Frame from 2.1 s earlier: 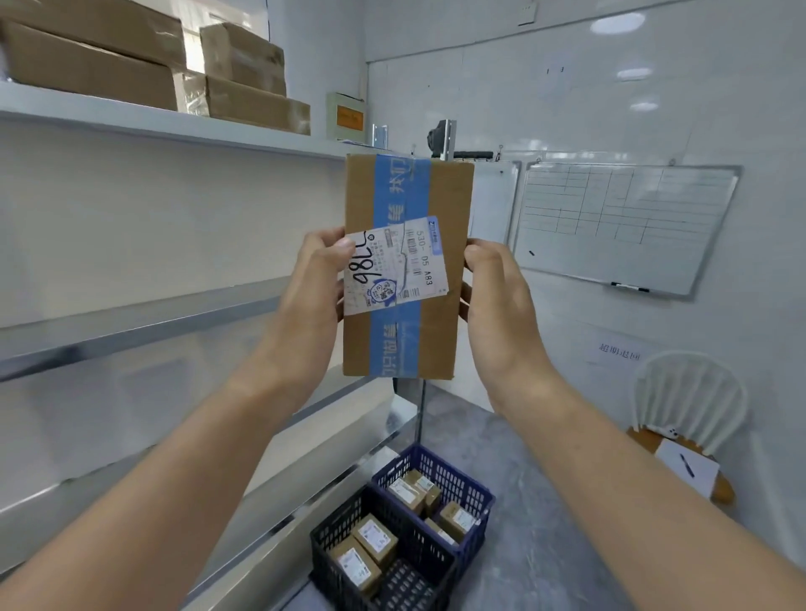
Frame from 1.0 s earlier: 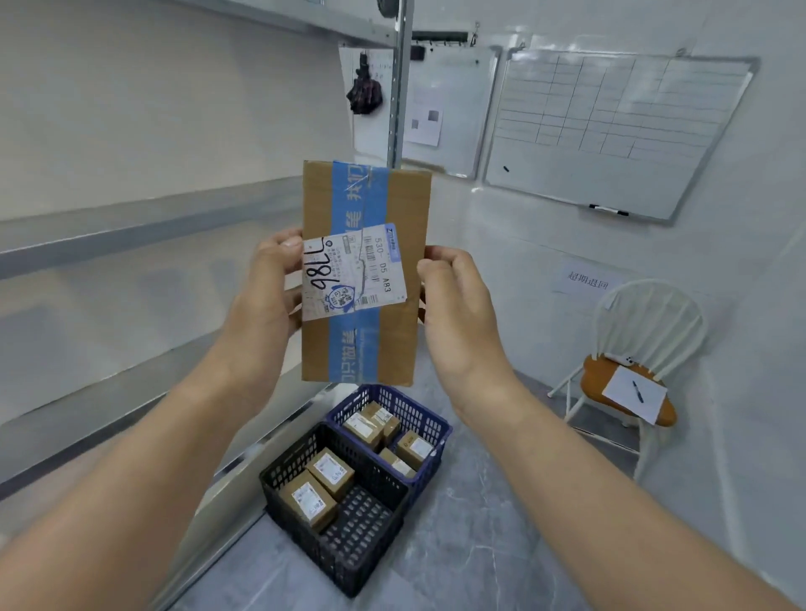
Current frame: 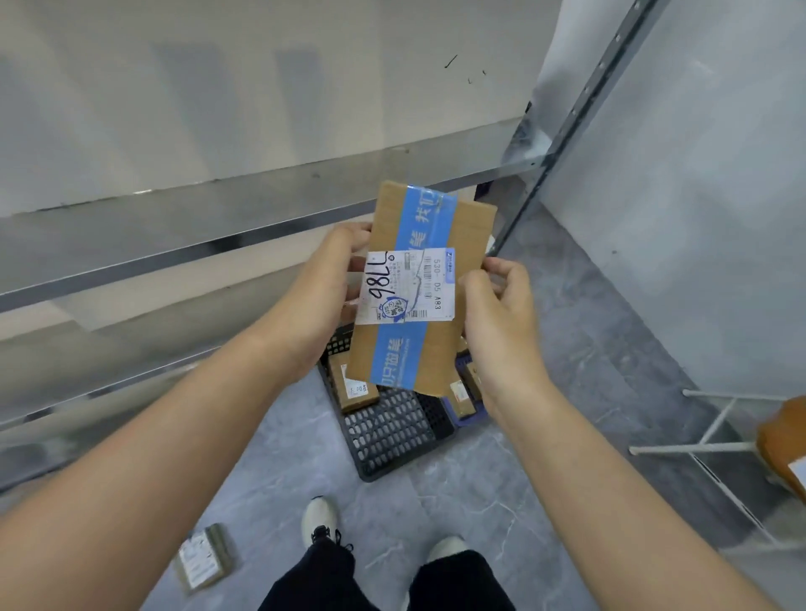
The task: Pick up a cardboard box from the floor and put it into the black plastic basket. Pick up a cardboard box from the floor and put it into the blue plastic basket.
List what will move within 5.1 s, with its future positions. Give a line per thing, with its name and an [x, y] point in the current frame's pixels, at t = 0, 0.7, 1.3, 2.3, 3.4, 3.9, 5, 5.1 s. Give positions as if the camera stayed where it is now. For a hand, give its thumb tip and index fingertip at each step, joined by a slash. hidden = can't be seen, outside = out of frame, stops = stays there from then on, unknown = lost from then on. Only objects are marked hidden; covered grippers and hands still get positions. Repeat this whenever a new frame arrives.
cardboard box with blue tape: [418, 289] [417, 296] [385, 379] [380, 424] [373, 424] [373, 431] stops
left hand: [361, 233]/[396, 229] [386, 279]/[406, 280] [362, 369]/[377, 368] [363, 411]/[371, 416] [354, 413]/[365, 416] [364, 391]/[375, 394] [367, 300]/[354, 269] [378, 274]/[361, 235]
right hand: [470, 276]/[471, 260] [431, 285]/[428, 276] [394, 369]/[393, 367] [381, 406]/[382, 410] [377, 410]/[377, 416] [382, 393]/[374, 401] [410, 296]/[389, 267] [418, 268]/[395, 233]

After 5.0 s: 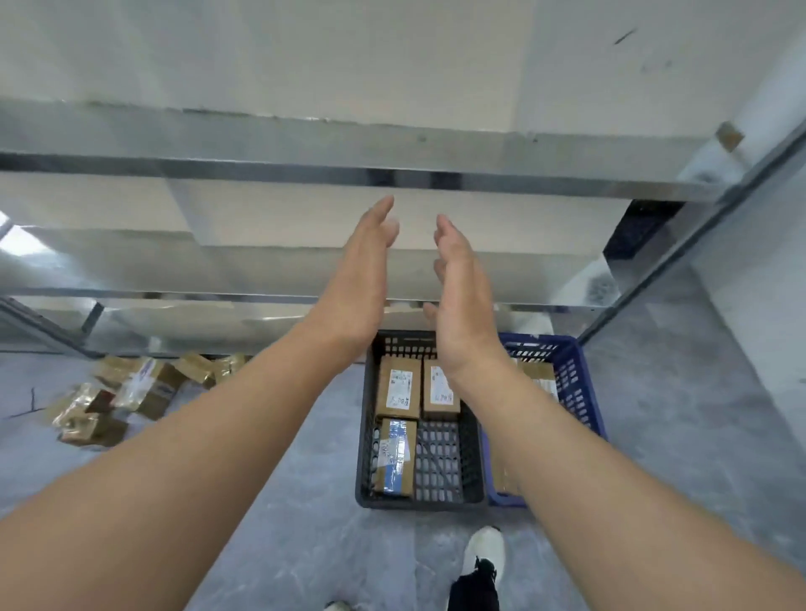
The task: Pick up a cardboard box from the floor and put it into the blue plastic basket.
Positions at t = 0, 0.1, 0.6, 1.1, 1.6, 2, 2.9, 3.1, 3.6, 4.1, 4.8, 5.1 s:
left hand: [388, 221]/[392, 188] [392, 154]/[396, 112] unknown
right hand: [444, 231]/[440, 207] [452, 162]/[450, 138] unknown

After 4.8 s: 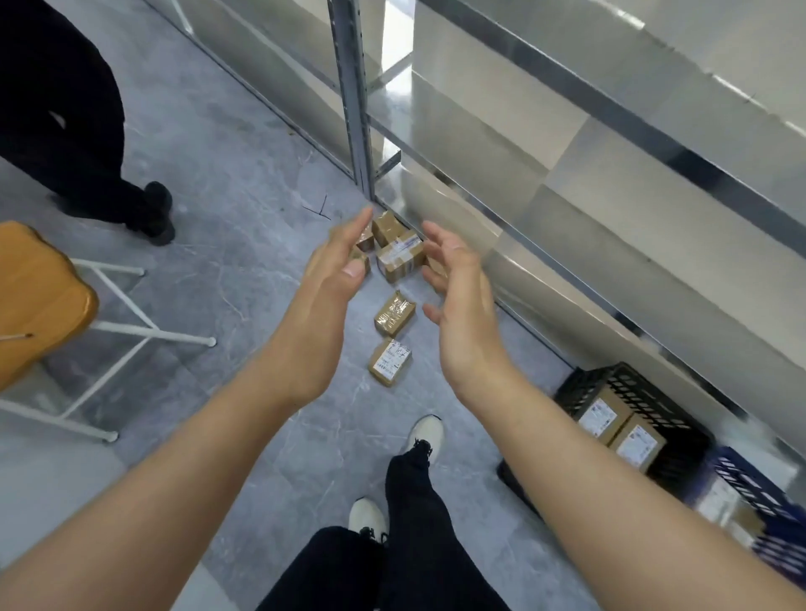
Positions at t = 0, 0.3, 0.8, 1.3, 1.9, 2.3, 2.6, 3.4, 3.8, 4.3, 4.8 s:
small cardboard box with handwritten white label: [390, 362] [390, 362] [390, 362] [390, 362] [390, 360] [394, 348] [404, 333] [479, 232] outside hidden hidden
left hand: [355, 258]/[372, 206] [376, 232]/[387, 207] [375, 287]/[381, 277] [378, 326]/[384, 330] [376, 335]/[384, 346] [381, 318]/[391, 327] [391, 304]/[402, 314] [444, 182]/[468, 195] outside unknown
right hand: [446, 236]/[419, 214] [432, 235]/[414, 225] [408, 302]/[400, 296] [403, 331]/[400, 333] [402, 355]/[393, 359] [411, 341]/[405, 347] [424, 329]/[417, 338] [513, 229]/[501, 219] outside unknown

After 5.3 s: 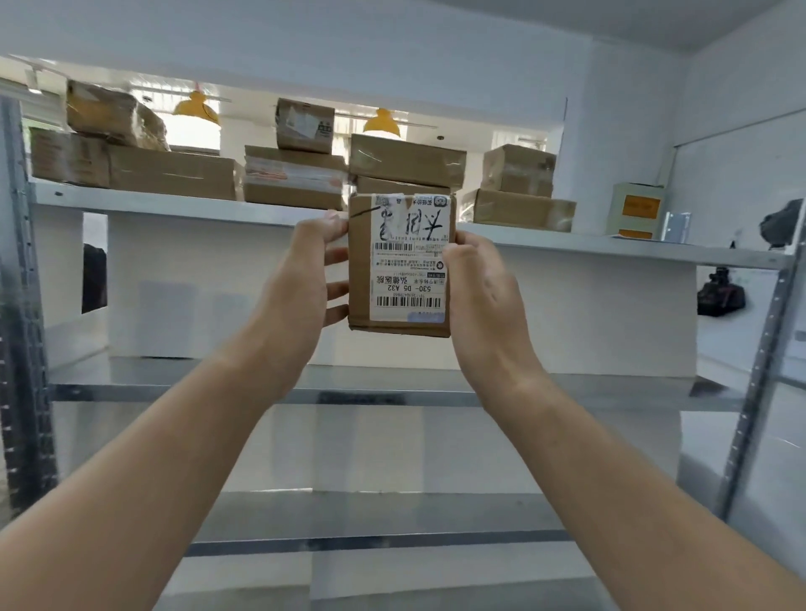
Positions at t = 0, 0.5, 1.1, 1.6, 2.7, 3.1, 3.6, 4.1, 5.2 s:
small cardboard box with handwritten white label: [402, 263] [626, 339] outside outside outside outside outside outside outside
left hand: [330, 208]/[380, 222] [552, 276]/[589, 290] [717, 486]/[785, 527] outside [798, 547]/outside [783, 583]/[794, 589] [732, 604]/[739, 610] outside outside
right hand: [454, 243]/[435, 229] [702, 318]/[657, 312] outside outside outside outside outside outside outside

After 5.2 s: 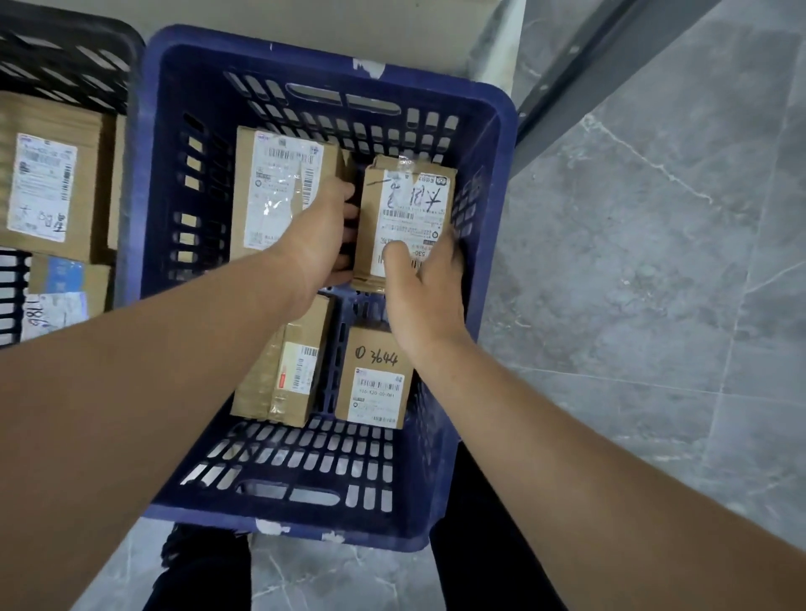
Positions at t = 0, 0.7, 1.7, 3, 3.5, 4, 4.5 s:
small cardboard box with handwritten white label: [404, 224] [383, 233] [383, 233] hidden hidden hidden hidden
left hand: [353, 186]/[379, 211] outside unknown
right hand: [388, 236]/[429, 210] outside unknown

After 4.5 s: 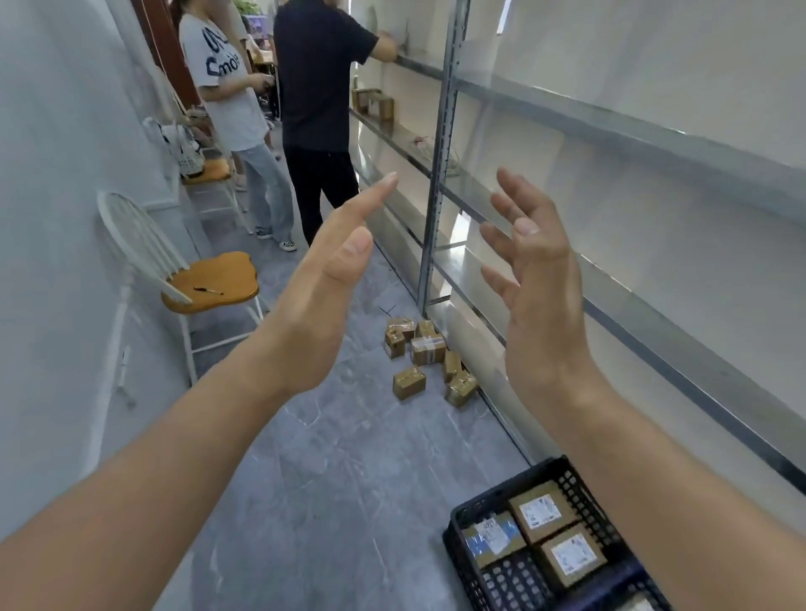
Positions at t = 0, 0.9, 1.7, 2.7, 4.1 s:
cardboard box with white and purple tape: [428, 349] [428, 349] [428, 349] [430, 347] [431, 316]
left hand: [361, 227]/[388, 181] [380, 208]/[389, 207] [416, 247]/[423, 247] [420, 318]/[422, 324] [414, 289]/[421, 294]
right hand: [517, 219]/[499, 160] [416, 212]/[417, 210] [438, 245]/[437, 246] [436, 320]/[431, 329] [443, 297]/[445, 299]

